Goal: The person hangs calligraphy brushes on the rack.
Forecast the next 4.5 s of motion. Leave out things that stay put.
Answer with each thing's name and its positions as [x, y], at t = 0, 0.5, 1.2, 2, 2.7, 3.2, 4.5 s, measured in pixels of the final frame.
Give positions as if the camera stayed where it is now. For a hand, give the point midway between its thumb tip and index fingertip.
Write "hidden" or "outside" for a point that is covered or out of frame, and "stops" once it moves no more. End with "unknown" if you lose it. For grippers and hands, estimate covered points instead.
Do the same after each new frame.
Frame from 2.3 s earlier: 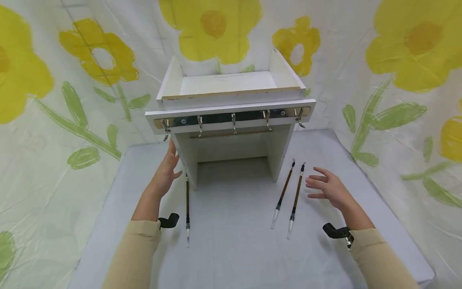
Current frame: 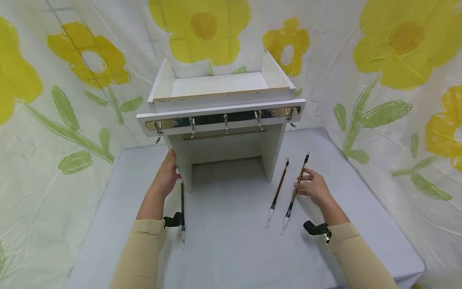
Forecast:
brown calligraphy brush: [297, 189] [300, 184] [305, 173] [308, 164] [293, 167] [275, 172] [262, 174]
right hand: [297, 176] [302, 168] [307, 157] [306, 153] [290, 156] [269, 166] [257, 165]

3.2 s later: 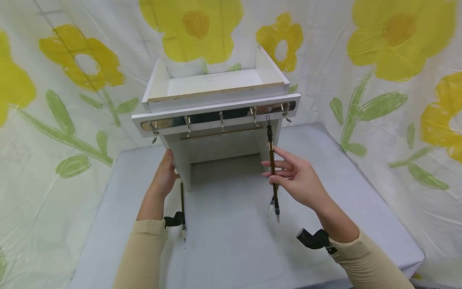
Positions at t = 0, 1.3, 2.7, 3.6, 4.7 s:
brown calligraphy brush: [273, 169] [266, 172] [258, 160] stops
brown calligraphy brush: [274, 194] [274, 194] [274, 194] [278, 186] [283, 187]
right hand: [266, 162] [254, 162] [294, 146] [282, 168] [281, 172]

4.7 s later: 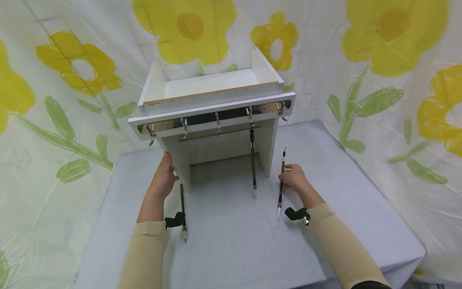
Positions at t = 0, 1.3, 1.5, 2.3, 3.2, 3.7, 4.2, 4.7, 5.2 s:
brown calligraphy brush: [282, 185] [289, 163] [288, 163] [251, 183] [235, 184] [229, 170] [211, 167] stops
left hand: [167, 147] [167, 147] [167, 147] [168, 147] [168, 147] [168, 148] [168, 148] [168, 148] [155, 154]
right hand: [280, 171] [285, 150] [283, 152] [244, 169] [226, 170] [224, 165] [252, 145] [279, 131] [270, 133]

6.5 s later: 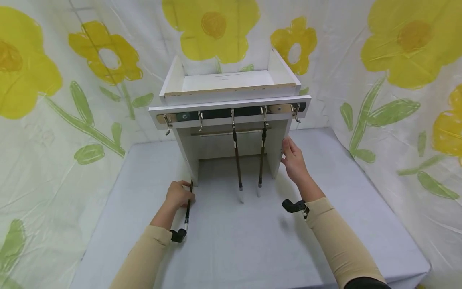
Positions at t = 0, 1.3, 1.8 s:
brown calligraphy brush: [188, 207] [164, 169] [189, 171]
left hand: [188, 192] [171, 173] [193, 176]

